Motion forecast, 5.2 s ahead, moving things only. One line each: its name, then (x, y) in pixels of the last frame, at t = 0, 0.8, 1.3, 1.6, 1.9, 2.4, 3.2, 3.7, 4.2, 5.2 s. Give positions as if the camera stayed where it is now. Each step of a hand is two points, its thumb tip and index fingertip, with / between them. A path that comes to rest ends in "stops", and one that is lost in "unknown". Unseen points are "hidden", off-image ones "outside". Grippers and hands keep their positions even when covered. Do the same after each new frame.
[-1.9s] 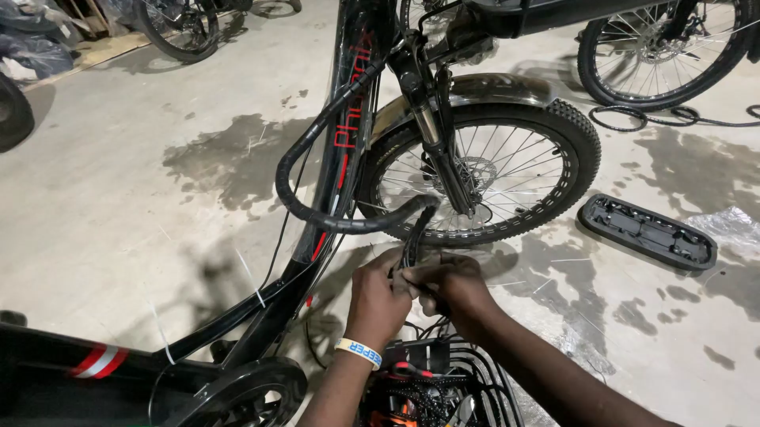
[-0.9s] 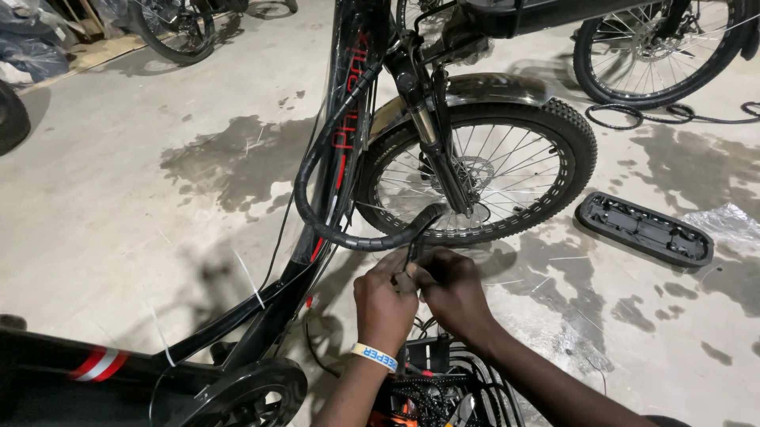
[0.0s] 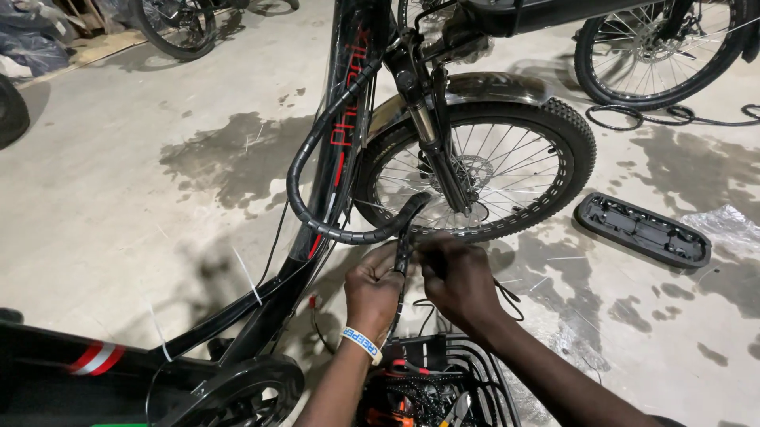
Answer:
black spiral-wrapped cable bundle: (356, 238) (356, 242) (357, 243) (348, 235) (343, 251) (355, 255) (355, 269) (365, 261) (371, 273) (398, 255)
left hand: (401, 278)/(409, 245) (389, 263)/(397, 258) (389, 267)/(396, 246) (408, 270)/(408, 242) (397, 275)/(407, 241) (399, 266)/(404, 263) (396, 258)/(406, 248) (407, 268)/(397, 247) (402, 255)/(413, 253) (422, 282)/(435, 276)
right hand: (419, 269)/(416, 262) (411, 271)/(407, 266) (410, 275)/(410, 268) (405, 264)/(409, 254) (409, 259)/(419, 254) (412, 253)/(413, 246) (423, 251)/(417, 244) (421, 247)/(414, 243) (418, 248)/(414, 247) (431, 229)/(426, 253)

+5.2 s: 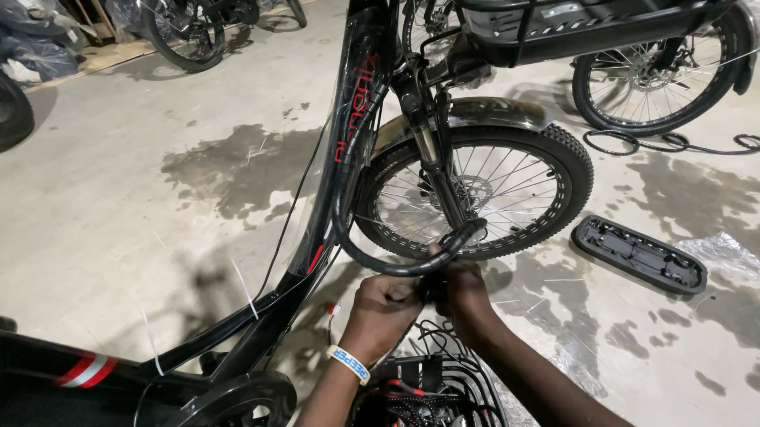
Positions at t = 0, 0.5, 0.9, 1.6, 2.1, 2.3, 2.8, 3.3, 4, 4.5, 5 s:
black spiral-wrapped cable bundle: (401, 270) (398, 269) (407, 261) (432, 240) (441, 224) (439, 233) (431, 239) (421, 267) (423, 282) (405, 296) (395, 297)
left hand: (425, 299)/(437, 293) (422, 298)/(434, 305) (408, 275)/(411, 293) (406, 307)/(413, 307) (404, 302)/(406, 310) (400, 290)/(404, 273) (380, 279)/(390, 269) (398, 292)/(396, 279) (395, 279)/(394, 280) (409, 272)/(416, 275) (409, 288)/(426, 278)
right hand: (434, 246)/(429, 270) (430, 263)/(427, 274) (415, 291)/(418, 295) (414, 284)/(423, 299) (410, 295)/(407, 259) (415, 264)/(413, 285) (418, 265)/(408, 261) (417, 293)/(414, 289) (407, 282)/(408, 274) (410, 282)/(415, 271) (409, 285)/(414, 272)

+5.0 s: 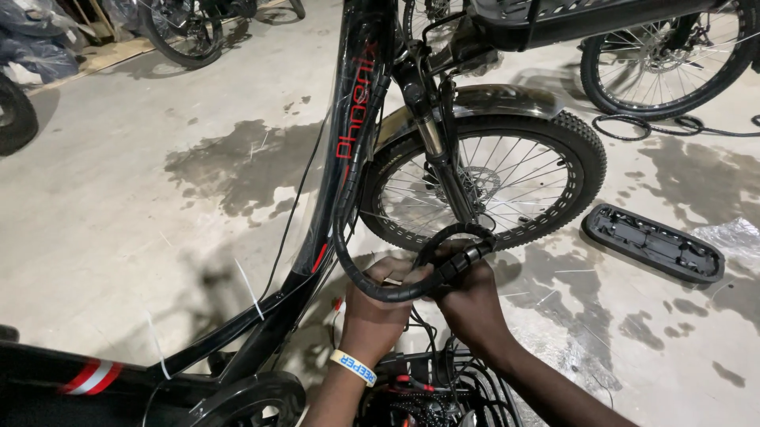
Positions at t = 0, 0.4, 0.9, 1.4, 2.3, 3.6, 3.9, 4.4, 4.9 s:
black spiral-wrapped cable bundle: (401, 293) (385, 294) (370, 293) (383, 289) (373, 291) (386, 298) (385, 301) (393, 288) (387, 286)
left hand: (415, 284)/(433, 273) (412, 288)/(418, 282) (399, 289)/(420, 282) (414, 289)/(423, 280) (404, 277)/(414, 285) (406, 296)/(419, 282) (405, 304)/(419, 280) (403, 289)/(414, 279) (406, 272)/(412, 273)
right hand: (416, 280)/(420, 267) (417, 280)/(417, 274) (419, 273)/(417, 276) (425, 269)/(424, 266) (430, 292)/(417, 296) (418, 261)/(421, 268) (427, 266)/(427, 269) (435, 272)/(426, 279) (425, 278)/(419, 269)

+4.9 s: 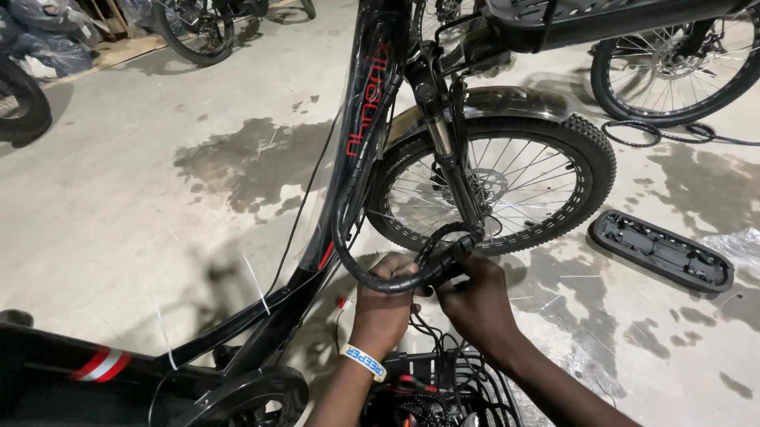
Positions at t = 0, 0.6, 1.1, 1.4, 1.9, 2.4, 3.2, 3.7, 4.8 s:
black spiral-wrapped cable bundle: (394, 285) (376, 290) (372, 282) (378, 284) (391, 284) (397, 288) (395, 284) (383, 286) (383, 287)
left hand: (414, 271)/(419, 272) (409, 272)/(422, 266) (417, 268)/(421, 276) (407, 278)/(415, 275) (418, 280)/(430, 282) (414, 283)/(421, 289) (416, 268)/(419, 262) (424, 273)/(430, 275) (422, 290)/(423, 294)
right hand: (433, 278)/(427, 268) (417, 286)/(414, 275) (424, 276)/(421, 269) (442, 293)/(448, 285) (459, 291)/(446, 303) (422, 303)/(433, 287) (442, 287)/(440, 276) (431, 284)/(428, 258) (438, 312)/(423, 280)

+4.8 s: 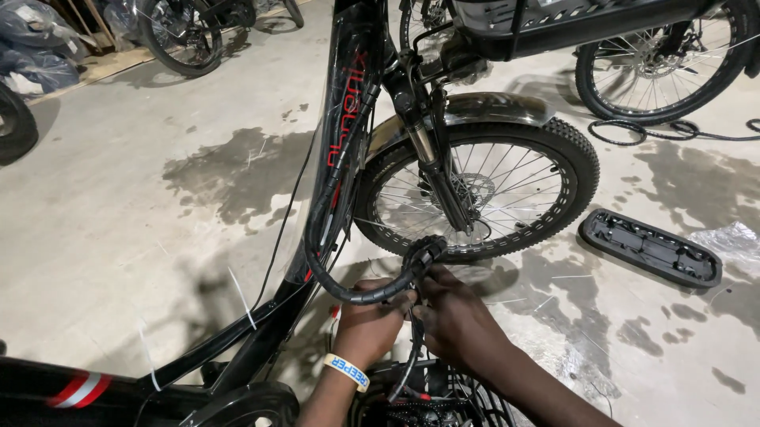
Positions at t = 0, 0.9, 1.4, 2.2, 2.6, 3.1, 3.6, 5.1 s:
black spiral-wrapped cable bundle: (374, 297) (389, 300) (392, 310) (375, 300) (373, 300) (375, 293) (409, 283) (414, 290)
left hand: (413, 298)/(414, 302) (415, 312)/(410, 321) (418, 325)/(427, 296) (415, 287)/(417, 293) (418, 286)/(420, 277) (393, 271)/(395, 266) (394, 294)/(407, 260) (402, 292)/(408, 259)
right hand: (430, 320)/(414, 288) (431, 296)/(423, 298) (429, 298)/(425, 299) (431, 284)/(425, 273) (428, 276)/(426, 279) (396, 318)/(405, 288) (427, 297)/(414, 287) (423, 280)/(427, 270)

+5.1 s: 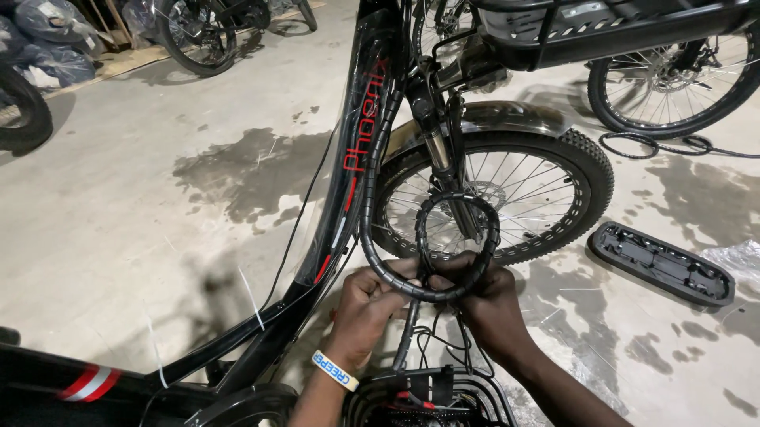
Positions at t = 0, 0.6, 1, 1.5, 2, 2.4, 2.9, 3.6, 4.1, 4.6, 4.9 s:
black spiral-wrapped cable bundle: (423, 294) (423, 298) (416, 304) (433, 300) (440, 291) (432, 309) (387, 319) (409, 301) (431, 298) (437, 297) (441, 302)
left hand: (410, 295)/(418, 263) (407, 275)/(410, 265) (407, 302)/(418, 272) (426, 293)/(423, 271) (420, 294)/(422, 289) (424, 292)/(422, 281) (432, 300)/(437, 317) (443, 308)/(443, 301) (452, 308)/(453, 286) (445, 308)/(444, 285) (452, 304)/(444, 284)
right hand: (432, 285)/(436, 274) (427, 285)/(431, 286) (435, 285)/(442, 279) (435, 286)/(431, 287) (435, 284)/(422, 272) (434, 286)/(439, 259) (424, 294)/(420, 272) (441, 290)/(435, 262) (451, 269)/(447, 252) (453, 269)/(440, 253) (452, 266)/(444, 245)

